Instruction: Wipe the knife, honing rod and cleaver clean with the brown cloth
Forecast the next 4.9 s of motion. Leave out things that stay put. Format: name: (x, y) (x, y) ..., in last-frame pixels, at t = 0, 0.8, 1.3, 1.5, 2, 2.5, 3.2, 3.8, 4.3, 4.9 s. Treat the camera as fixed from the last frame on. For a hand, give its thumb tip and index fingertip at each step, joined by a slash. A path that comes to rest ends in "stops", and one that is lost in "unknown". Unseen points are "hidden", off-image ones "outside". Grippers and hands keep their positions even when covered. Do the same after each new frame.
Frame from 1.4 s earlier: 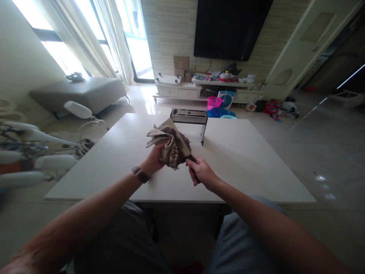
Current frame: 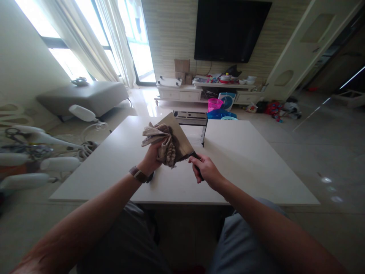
steel cleaver with black handle: (181, 143) (184, 140) (183, 137) (184, 140) (186, 139) (182, 143) (176, 149) (176, 152) (173, 150) (183, 140)
brown patterned cloth: (163, 143) (176, 153) (175, 154) (178, 155) (172, 150) (173, 152) (153, 140) (154, 140) (141, 135) (165, 146)
left hand: (168, 139)/(169, 136) (184, 152)/(182, 147) (182, 152)/(182, 149) (185, 155)/(184, 149) (180, 153)/(178, 146) (179, 149)/(180, 147) (157, 135)/(158, 132) (160, 136)/(162, 134) (143, 129)/(146, 126) (160, 137)/(166, 136)
right hand: (189, 157)/(190, 162) (190, 155)/(192, 161) (189, 156)/(191, 163) (187, 157)/(190, 164) (193, 152)/(194, 158) (188, 159)/(191, 164) (186, 161)/(189, 165) (184, 165)/(188, 168) (191, 156)/(189, 167) (191, 157)/(195, 156)

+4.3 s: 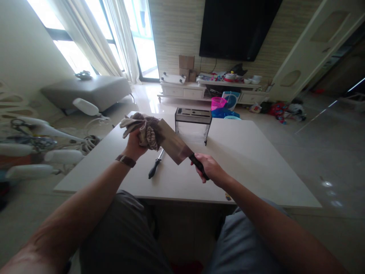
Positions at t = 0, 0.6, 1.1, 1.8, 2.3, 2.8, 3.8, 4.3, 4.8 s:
steel cleaver with black handle: (177, 147) (187, 138) (184, 143) (185, 139) (186, 137) (183, 136) (183, 136) (182, 143) (185, 145)
brown patterned cloth: (144, 131) (168, 142) (165, 139) (176, 145) (164, 138) (178, 151) (176, 146) (154, 132) (157, 134)
left hand: (147, 125)/(150, 122) (163, 133)/(169, 133) (168, 134)/(169, 131) (179, 145)/(180, 141) (168, 138)/(169, 134) (185, 151)/(185, 147) (182, 146)/(180, 140) (159, 131)/(158, 125) (162, 133)/(162, 129)
right hand: (194, 154)/(192, 164) (194, 154)/(198, 154) (185, 169)/(188, 164) (185, 166)/(187, 161) (185, 164)/(189, 162) (188, 167)/(188, 163) (192, 168)/(188, 159) (196, 168)/(192, 163) (199, 169)/(196, 163)

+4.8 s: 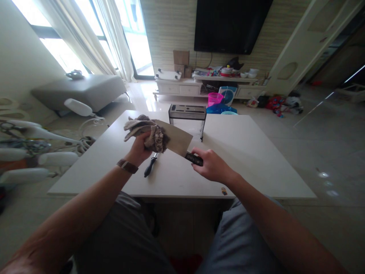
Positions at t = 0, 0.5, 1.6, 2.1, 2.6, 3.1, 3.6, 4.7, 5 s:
steel cleaver with black handle: (179, 142) (177, 142) (178, 137) (180, 147) stops
left hand: (155, 131)/(155, 126) (155, 132)/(155, 127) (154, 128)/(153, 124) (159, 140)/(158, 135) stops
right hand: (194, 166)/(191, 160) (191, 167)/(189, 161) (194, 160)/(192, 156) (199, 164)/(196, 161) (197, 165)/(196, 163) stops

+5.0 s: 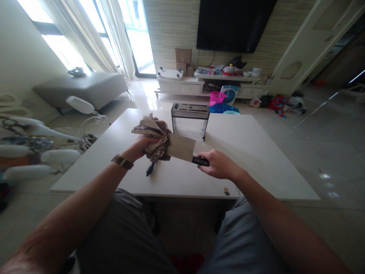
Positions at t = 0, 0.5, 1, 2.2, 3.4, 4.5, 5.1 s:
steel cleaver with black handle: (181, 148) (181, 144) (180, 142) (181, 136) (176, 134) (175, 133) (171, 140)
brown patterned cloth: (154, 137) (151, 132) (148, 131) (152, 131) (156, 133) (159, 134) (141, 127)
left hand: (162, 139)/(160, 132) (156, 133)/(159, 130) (157, 131)/(156, 126) (158, 128)/(158, 125) (164, 131)/(163, 127) (164, 130)/(161, 126) (147, 123)/(145, 119)
right hand: (200, 166)/(200, 164) (199, 162)/(199, 159) (197, 161)/(197, 157) (194, 159)/(195, 154) (181, 167)/(188, 168) (181, 165)/(186, 169) (180, 168)/(186, 172)

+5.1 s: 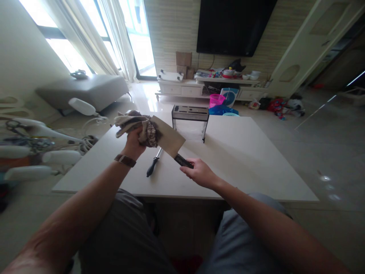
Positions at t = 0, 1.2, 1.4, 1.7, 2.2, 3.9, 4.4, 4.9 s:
steel cleaver with black handle: (171, 141) (172, 141) (171, 142) (174, 137) (177, 133) (176, 136) (179, 134) (178, 131)
brown patterned cloth: (141, 128) hidden hidden (148, 133) (173, 146) (158, 134) (175, 146) (172, 143)

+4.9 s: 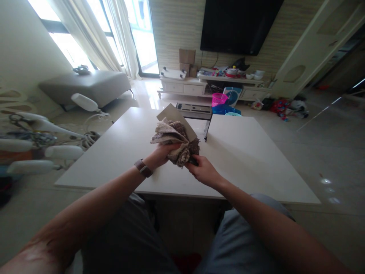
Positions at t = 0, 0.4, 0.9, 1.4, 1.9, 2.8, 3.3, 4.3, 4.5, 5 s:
steel cleaver with black handle: (181, 129) (183, 130) (180, 131) (179, 131) (181, 134) (195, 139) (193, 137) (190, 141) stops
brown patterned cloth: (176, 141) (175, 140) (166, 135) (178, 144) (159, 129) (165, 137) (160, 134) (151, 131) (156, 134) (161, 137)
left hand: (183, 144)/(179, 135) (183, 145)/(181, 139) (174, 135)/(173, 131) (184, 144)/(182, 140) (166, 129)/(166, 126) (171, 136)/(171, 135) (166, 136)/(168, 132) (159, 133)/(160, 128) (161, 136)/(163, 133) (169, 140)/(169, 136)
right hand: (184, 163)/(188, 167) (185, 163)/(190, 167) (185, 164)/(189, 167) (184, 164)/(186, 165) (189, 163)/(193, 165) (209, 154)/(209, 150) (209, 153)/(208, 148) (209, 156)/(207, 150) (208, 156)/(207, 150) (205, 157)/(204, 151)

